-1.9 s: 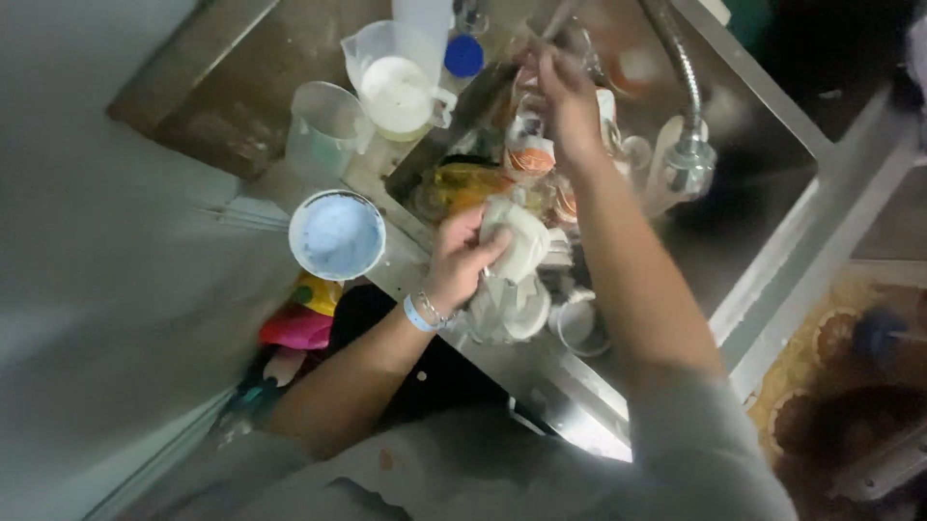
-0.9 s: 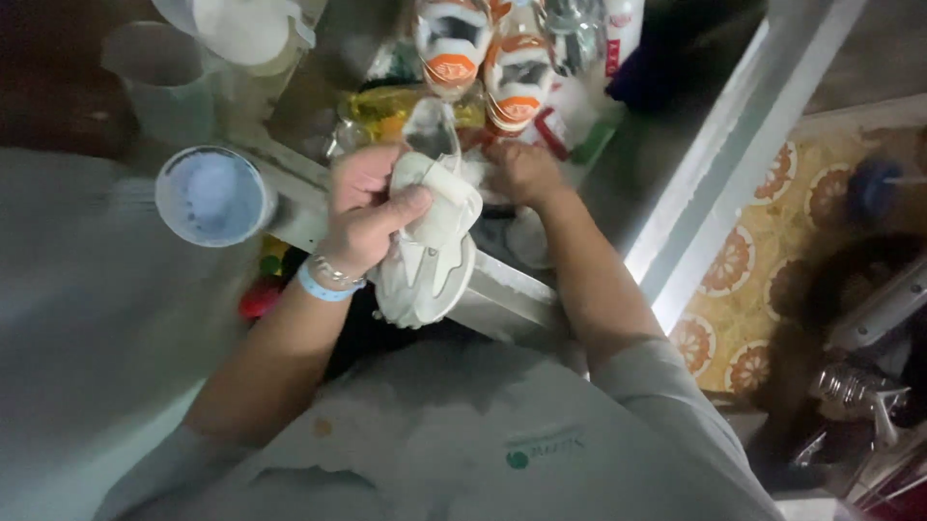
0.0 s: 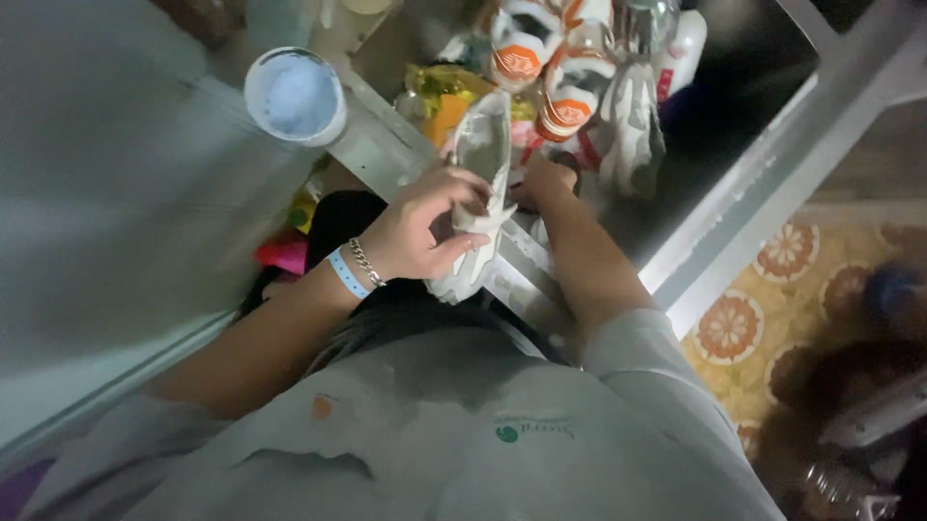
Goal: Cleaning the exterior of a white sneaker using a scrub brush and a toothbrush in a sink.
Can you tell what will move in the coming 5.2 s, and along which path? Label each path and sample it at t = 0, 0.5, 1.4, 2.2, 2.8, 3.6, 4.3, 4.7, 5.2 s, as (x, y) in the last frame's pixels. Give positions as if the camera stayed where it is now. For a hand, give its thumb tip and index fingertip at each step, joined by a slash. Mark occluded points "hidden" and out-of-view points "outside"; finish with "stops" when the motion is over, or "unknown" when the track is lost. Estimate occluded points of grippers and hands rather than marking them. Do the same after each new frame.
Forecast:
white and grey sneaker: (475, 195) (474, 192) (479, 201) (481, 209) (514, 229) (512, 221) (491, 208) (490, 212) (485, 176)
pink and blue toothbrush: hidden hidden (593, 140) (608, 179) (619, 171) (608, 155) (648, 168) (639, 165) (677, 201)
left hand: (491, 236)/(479, 214) (483, 249)/(472, 235) (459, 246)/(435, 249) (462, 239)/(454, 215) (498, 298)/(512, 285) (501, 272)/(513, 256) (454, 236)/(448, 212) (458, 238)/(453, 195) (483, 253)/(450, 176)
right hand: (509, 191)/(529, 162) (538, 139)/(545, 153) (520, 137)/(564, 158) (558, 182)/(586, 182) (565, 161)/(596, 180) (539, 171)/(585, 172) (571, 154)/(613, 181) (549, 161)/(608, 153) (591, 162)/(635, 193)

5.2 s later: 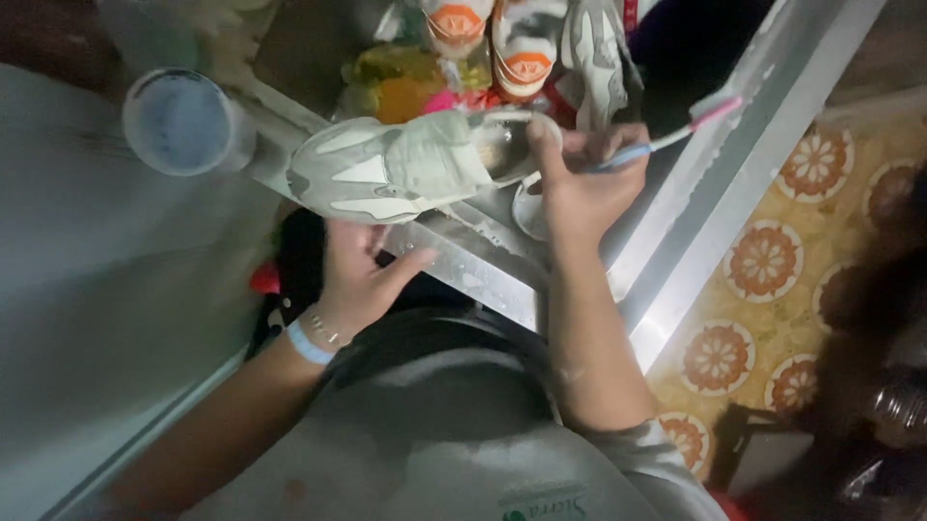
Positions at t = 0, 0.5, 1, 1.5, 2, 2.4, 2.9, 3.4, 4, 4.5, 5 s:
white and grey sneaker: (417, 165) (413, 120) (436, 62) (406, 118) (416, 160) (368, 226) (303, 255) (335, 257) (357, 253) (371, 268) (362, 260)
pink and blue toothbrush: (652, 146) (610, 137) (604, 104) (525, 88) (494, 56) outside hidden hidden (499, 215) (492, 242) (488, 245)
left hand: (434, 253)/(376, 174) (449, 197)/(440, 137) (448, 145)/(418, 74) (384, 166)/(382, 121) (409, 216)/(386, 136) (388, 276)/(274, 165) (326, 318)/(238, 224) (371, 324)/(262, 237) (406, 311)/(282, 250) (415, 326)/(298, 273) (409, 312)/(291, 262)
right hand: (542, 120)/(599, 148) (523, 139)/(567, 154) (558, 118)/(566, 127) (515, 129)/(525, 99) (485, 95)/(485, 87) (403, 39)/outside outside outside (524, 237)/(525, 230) (511, 273)/(516, 267) (509, 275)/(513, 267)

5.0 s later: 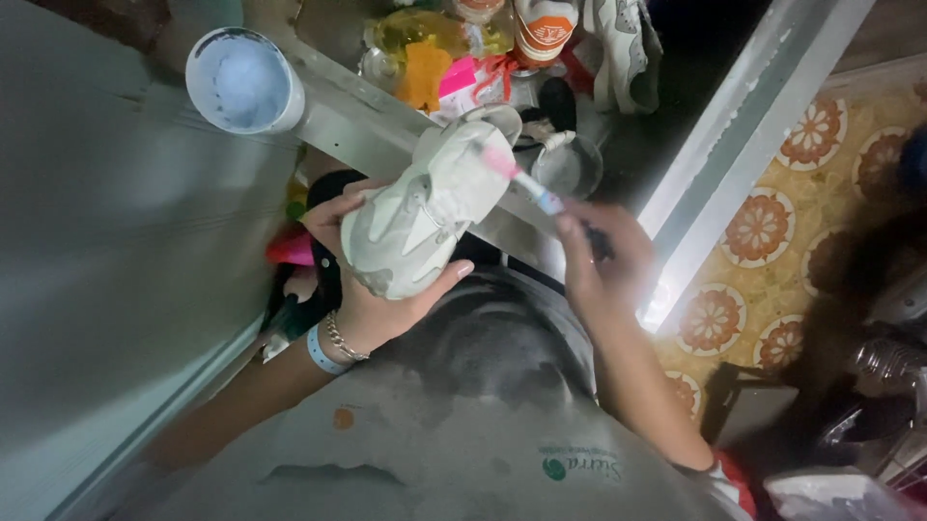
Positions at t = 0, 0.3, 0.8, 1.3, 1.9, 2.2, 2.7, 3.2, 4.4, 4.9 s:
white and grey sneaker: (430, 205) (413, 195) (407, 196) (401, 191) (396, 188) (398, 189) (395, 190) (395, 196) (451, 79) (446, 133)
pink and blue toothbrush: (539, 192) (521, 203) (504, 204) (559, 154) (559, 124) (564, 134) (558, 116) (537, 152) outside hidden
left hand: (468, 255)/(372, 205) (458, 252)/(409, 201) (458, 250)/(422, 212) (423, 244)/(405, 210) (409, 250)/(405, 223) (406, 252)/(400, 218) (405, 252)/(401, 219) (406, 246)/(392, 217) (475, 133)/(506, 135) (456, 206)/(450, 160)
right hand: (560, 219)/(561, 213) (537, 216)/(539, 210) (508, 220)/(516, 214) (588, 153)/(592, 157) (585, 117)/(587, 122) (586, 127)/(596, 134) (578, 112)/(582, 109) (566, 132)/(566, 149) outside outside

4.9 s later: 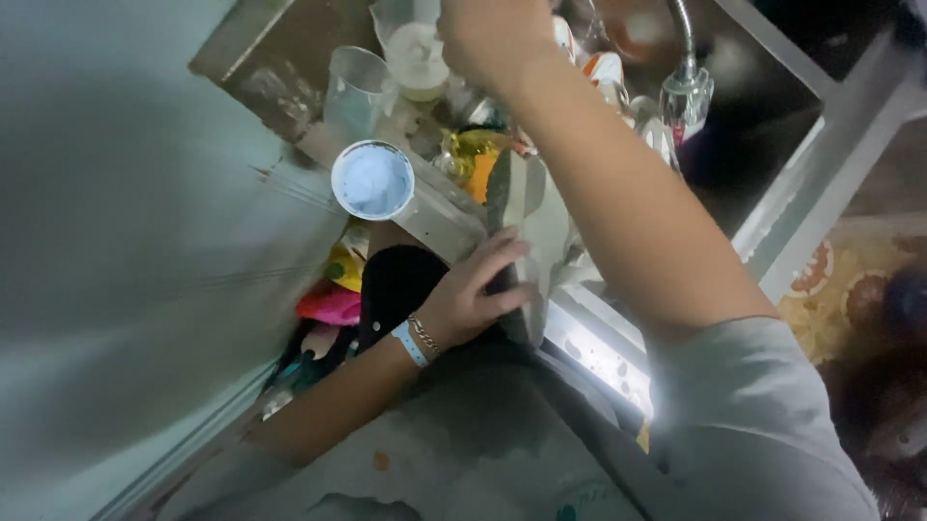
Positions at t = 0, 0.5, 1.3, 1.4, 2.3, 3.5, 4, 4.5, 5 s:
white and grey sneaker: (527, 239) (497, 265) (481, 265) (481, 260) (483, 263) (554, 311) (551, 307) (512, 292) (494, 283)
pink and blue toothbrush: hidden hidden (616, 249) (605, 246) (579, 241) (625, 316) (639, 304) (634, 277) (594, 146)
left hand: (526, 299)/(528, 260) (509, 314)/(472, 269) (474, 323)/(471, 281) (471, 318)/(463, 256) (471, 313)/(471, 261) (545, 343)/(516, 316) (544, 338)/(509, 314) (517, 334)/(512, 315) (504, 326)/(455, 273)

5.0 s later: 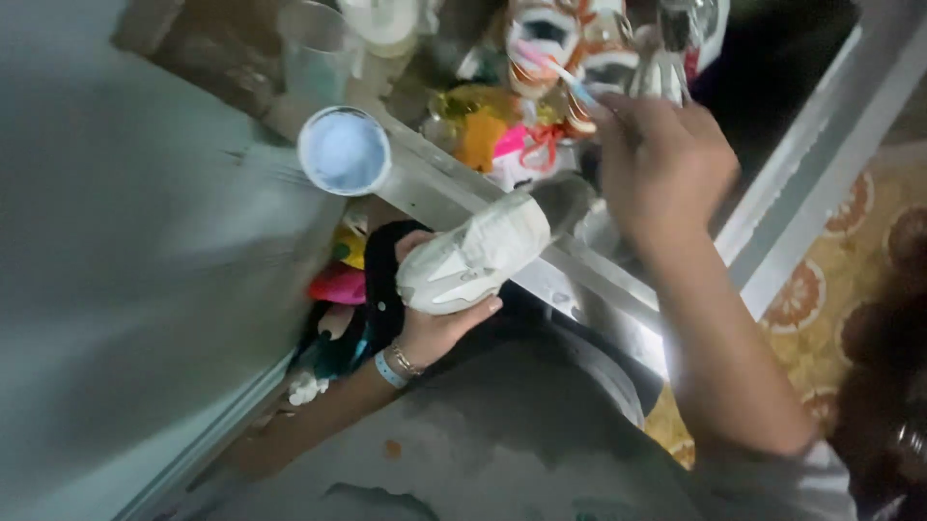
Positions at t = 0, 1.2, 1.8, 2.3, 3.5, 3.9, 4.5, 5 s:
pink and blue toothbrush: (577, 87) (601, 184) (561, 202) (541, 190) (588, 210) (591, 242) (627, 204) (639, 176)
left hand: (495, 296)/(437, 245) (410, 257)/(436, 254) (403, 265)/(436, 242) (400, 259)/(431, 240) (422, 275)/(442, 247) (429, 285)/(444, 253) (435, 283)/(448, 252) (425, 281)/(435, 251)
right hand: (601, 106)/(607, 98) (622, 197)/(623, 206) (588, 179)/(588, 188) (579, 168)/(561, 174) (638, 219)/(614, 221) (621, 234)/(617, 241) (655, 212)/(654, 227) (672, 192)/(666, 210)

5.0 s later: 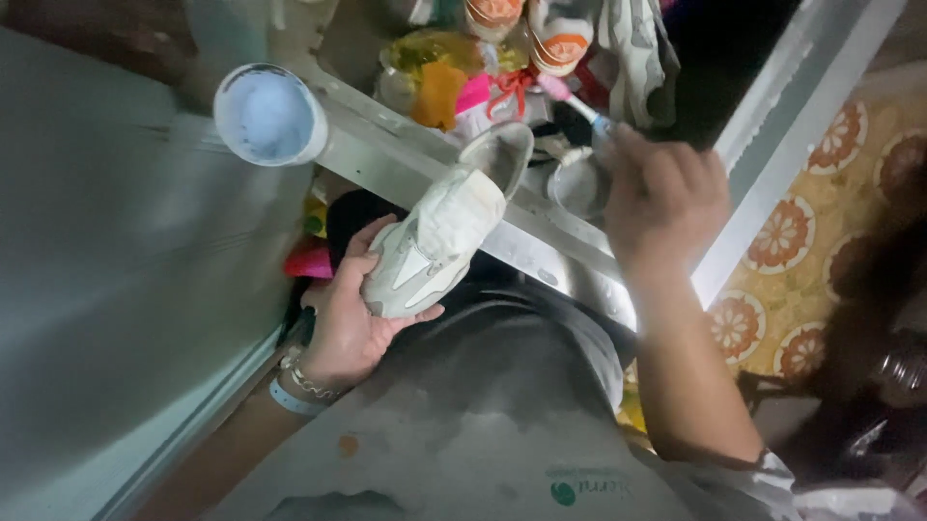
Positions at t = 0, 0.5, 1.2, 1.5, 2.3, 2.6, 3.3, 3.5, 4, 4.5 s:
white and grey sneaker: (446, 229) (419, 242) (415, 236) (414, 235) (421, 236) (429, 245) (446, 241) (449, 211) (478, 142) (476, 74)
pink and blue toothbrush: (591, 116) (574, 123) (550, 133) (542, 136) (542, 143) (516, 172) (537, 230) (634, 151) (609, 132) (618, 124)
left hand: (374, 252)/(386, 219) (342, 266)/(384, 233) (336, 252)/(381, 229) (341, 229)/(380, 240) (350, 247)/(371, 247) (367, 265)/(376, 235) (386, 274)/(382, 229) (397, 256)/(390, 208) (436, 178)/(418, 119) (458, 95)/(471, 39)
right hand: (628, 131)/(623, 153) outside unknown

